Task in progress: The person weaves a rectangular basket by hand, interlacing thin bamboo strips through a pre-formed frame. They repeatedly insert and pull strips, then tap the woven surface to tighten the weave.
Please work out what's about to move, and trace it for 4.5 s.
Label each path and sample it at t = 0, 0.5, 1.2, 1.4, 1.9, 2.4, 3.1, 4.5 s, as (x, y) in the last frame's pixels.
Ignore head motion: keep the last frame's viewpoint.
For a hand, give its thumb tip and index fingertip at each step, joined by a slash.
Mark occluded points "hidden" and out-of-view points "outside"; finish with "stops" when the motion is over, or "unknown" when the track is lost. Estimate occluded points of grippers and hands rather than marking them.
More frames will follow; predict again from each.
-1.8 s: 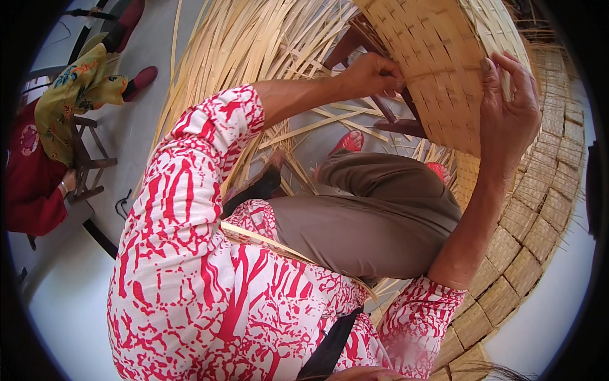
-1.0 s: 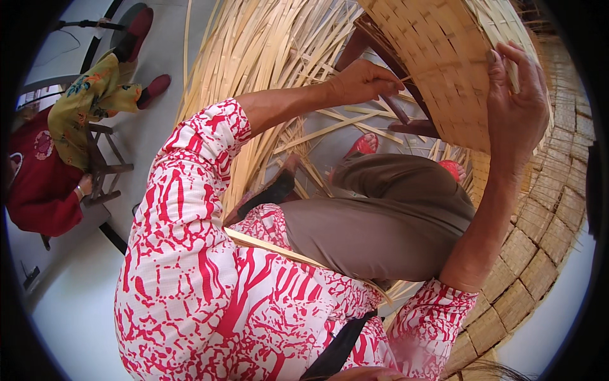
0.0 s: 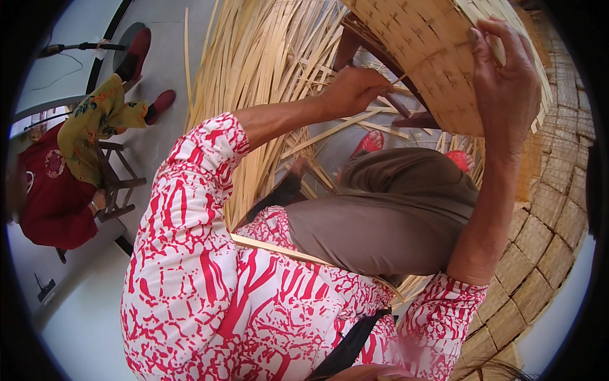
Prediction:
pale finished woven bamboo basket: (445, 55) (449, 60) (448, 60) (446, 58) (444, 57) (443, 58) (445, 60) (430, 24)
left hand: (383, 89)/(392, 88) (383, 88)/(388, 95) (404, 68)/(404, 59) (400, 70)/(399, 65) (397, 68)/(397, 67) (398, 72)/(400, 68) (407, 72)/(403, 63) (320, 141)/(317, 135)
right hand: (478, 31)/(483, 21) (488, 38)/(494, 28) (482, 32)/(491, 29) (486, 40)/(494, 38) (486, 37)/(497, 39) (487, 38)/(498, 41) (488, 44)/(500, 45) (517, 69)/(504, 69)

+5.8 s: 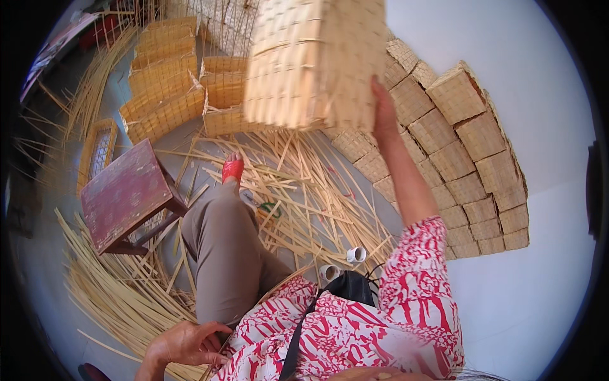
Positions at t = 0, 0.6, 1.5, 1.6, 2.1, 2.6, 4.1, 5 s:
pale finished woven bamboo basket: (316, 59) (428, 49) (433, 61) stops
yellow unfinished basket frame: (226, 103) (226, 103) (236, 104) (233, 105) (235, 99) (220, 104) (157, 186) hidden
small bunch of bamboo strips: (281, 284) (281, 284) (281, 284) (281, 284) (281, 284) (281, 284) (281, 284) (224, 331)
left hand: (228, 363)/(227, 337) (230, 350)/(225, 334) (235, 372)/(226, 372) (236, 374)/(227, 378) (228, 369)/(223, 378) (223, 363)/(218, 368) (122, 166)/(110, 156) (213, 380)/(205, 349)
right hand: (373, 76)/(358, 73) (414, 68)/(424, 57) (269, 131)/(265, 115) (261, 128)/(257, 110) (263, 117)/(259, 106) (260, 82)/(261, 79) (287, 278)/(284, 266) (254, 300)/(253, 299)

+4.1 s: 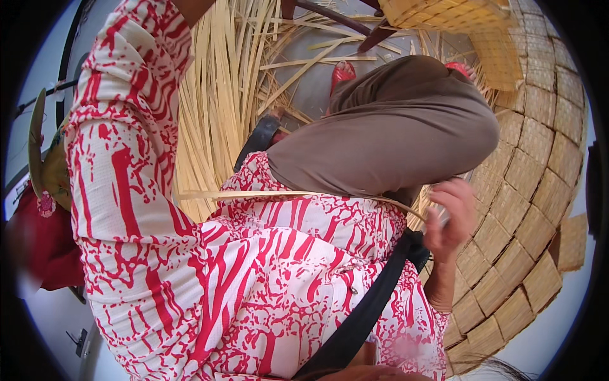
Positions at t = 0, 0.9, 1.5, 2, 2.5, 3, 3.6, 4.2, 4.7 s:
yellow unfinished basket frame: (445, 13) hidden hidden outside stops
small bunch of bamboo strips: (300, 193) (290, 157) (363, 134) (368, 115) (368, 89) (372, 84) (370, 78) (336, 49) (301, 56)
left hand: outside (237, 194)/(264, 152) (296, 114)/(281, 124) (282, 76)/(279, 81) (281, 42)/(284, 43) (289, 40)/(301, 32) (305, 2)/(317, 8) outside outside
right hand: (425, 205)/(435, 195) (364, 173)/(361, 170) (439, 170)/(438, 166) (447, 166)/(440, 170) (462, 162)/(455, 170) (464, 167)/(455, 169) (464, 152)/(459, 157) (459, 133)/(455, 128) (456, 136)/(446, 137)

